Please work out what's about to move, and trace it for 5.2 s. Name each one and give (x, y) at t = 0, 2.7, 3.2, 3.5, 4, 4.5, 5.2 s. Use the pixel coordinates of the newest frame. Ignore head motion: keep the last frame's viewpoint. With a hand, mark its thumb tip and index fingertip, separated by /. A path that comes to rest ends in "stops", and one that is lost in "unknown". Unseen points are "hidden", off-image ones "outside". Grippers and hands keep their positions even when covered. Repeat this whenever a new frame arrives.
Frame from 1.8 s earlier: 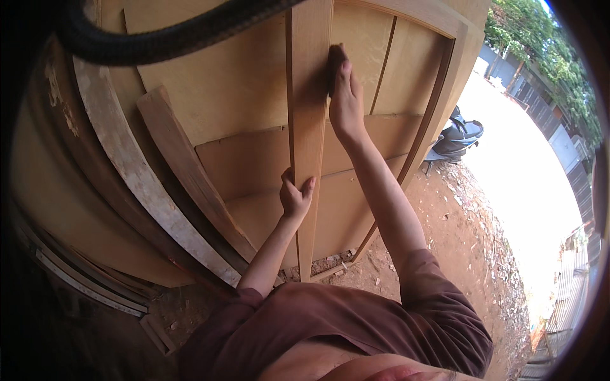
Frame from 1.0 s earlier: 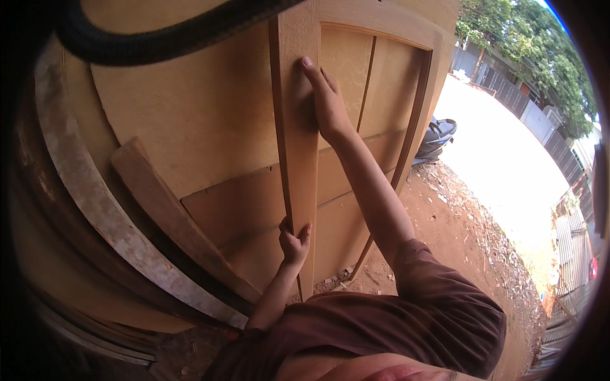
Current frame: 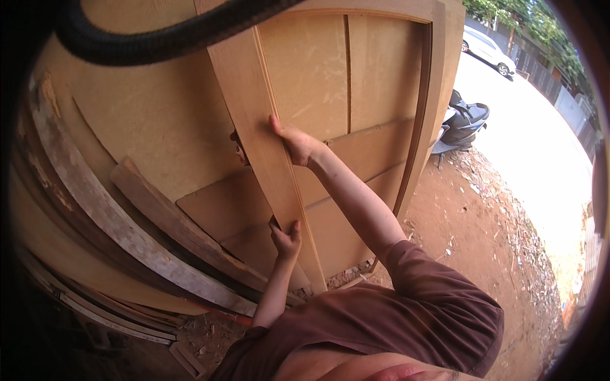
wooden door frame: (272, 167) (279, 190) (279, 183) (282, 188) (299, 176) (294, 199) (318, 182)
dark folded sandpaper: hidden (290, 141) (294, 140) (301, 144) (332, 138) (216, 46) outside
right hand: (274, 115)/(238, 134) (269, 136)/(277, 148) (276, 133)/(281, 149) (285, 134)/(290, 148) (337, 142)/(334, 128) (213, 115)/(196, 73) (239, 103)/(252, 36)

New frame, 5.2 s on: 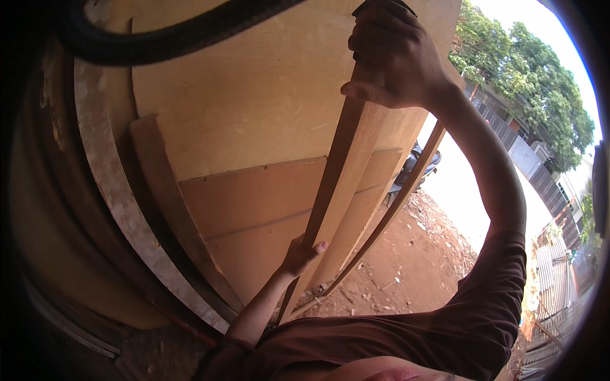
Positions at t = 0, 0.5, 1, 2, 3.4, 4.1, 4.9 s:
wooden door frame: (343, 176) (345, 197) (374, 165) (361, 174) (319, 169) (328, 147) (361, 153)
dark folded sandpaper: (383, 11) (350, 109) (337, 181) (326, 188) (421, 50) hidden hidden
left hand: (326, 243)/(324, 239) (331, 248)/(329, 233) (336, 249)/(334, 230) (332, 247)/(331, 230) (312, 241)/(313, 239) (286, 216)/(262, 195) (373, 17)/(329, 3)
right hand: (341, 98)/(364, 63) (320, 187)/(343, 151) (314, 237)/(331, 204) (309, 243)/(326, 215) (425, 41)/(415, 43) (439, 53)/(428, 54) (433, 57)/(427, 66)

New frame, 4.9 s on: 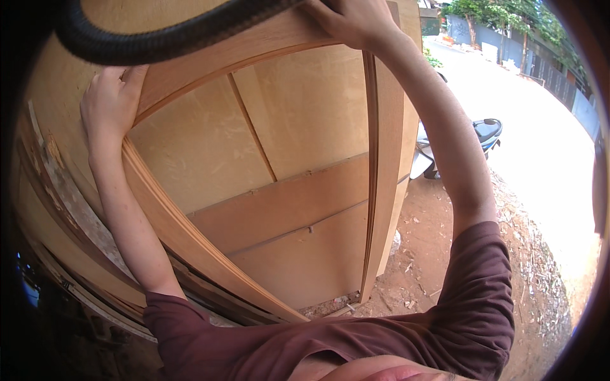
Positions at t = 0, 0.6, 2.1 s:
wooden door frame: (172, 229) (174, 237) (169, 244)
left hand: (147, 52)/(130, 68) (143, 55)/(125, 67) (121, 55)/(108, 57)
right hand: outside/(327, 11) (432, 39)/(407, 45) (397, 218)/(385, 217)

